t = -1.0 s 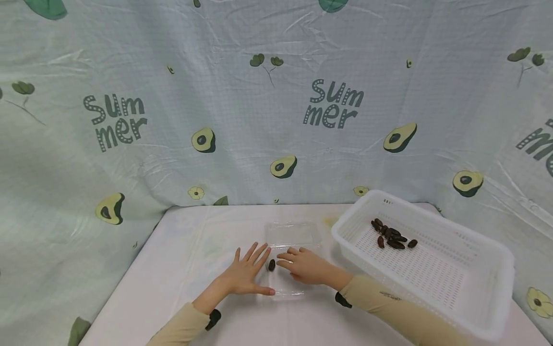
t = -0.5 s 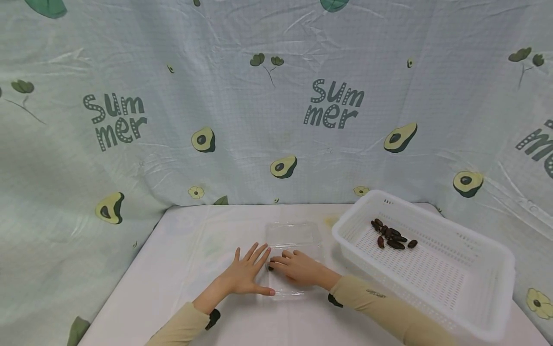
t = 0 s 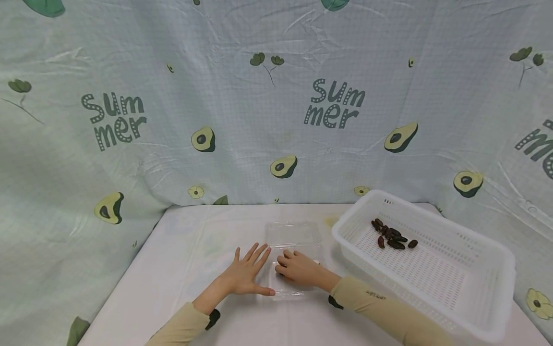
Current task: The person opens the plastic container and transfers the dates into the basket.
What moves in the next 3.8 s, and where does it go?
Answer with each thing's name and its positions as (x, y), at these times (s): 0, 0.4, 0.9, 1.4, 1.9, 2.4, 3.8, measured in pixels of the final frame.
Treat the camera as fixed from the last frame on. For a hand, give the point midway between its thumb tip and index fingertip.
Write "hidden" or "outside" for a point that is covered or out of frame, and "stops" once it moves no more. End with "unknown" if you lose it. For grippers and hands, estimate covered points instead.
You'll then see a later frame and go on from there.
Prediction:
dark brown date: (278, 269) (286, 277) (293, 273) (321, 253) (363, 228) (375, 224) hidden
right hand: (277, 273) (281, 276) (291, 272) (319, 254) (362, 230) (372, 221) unknown

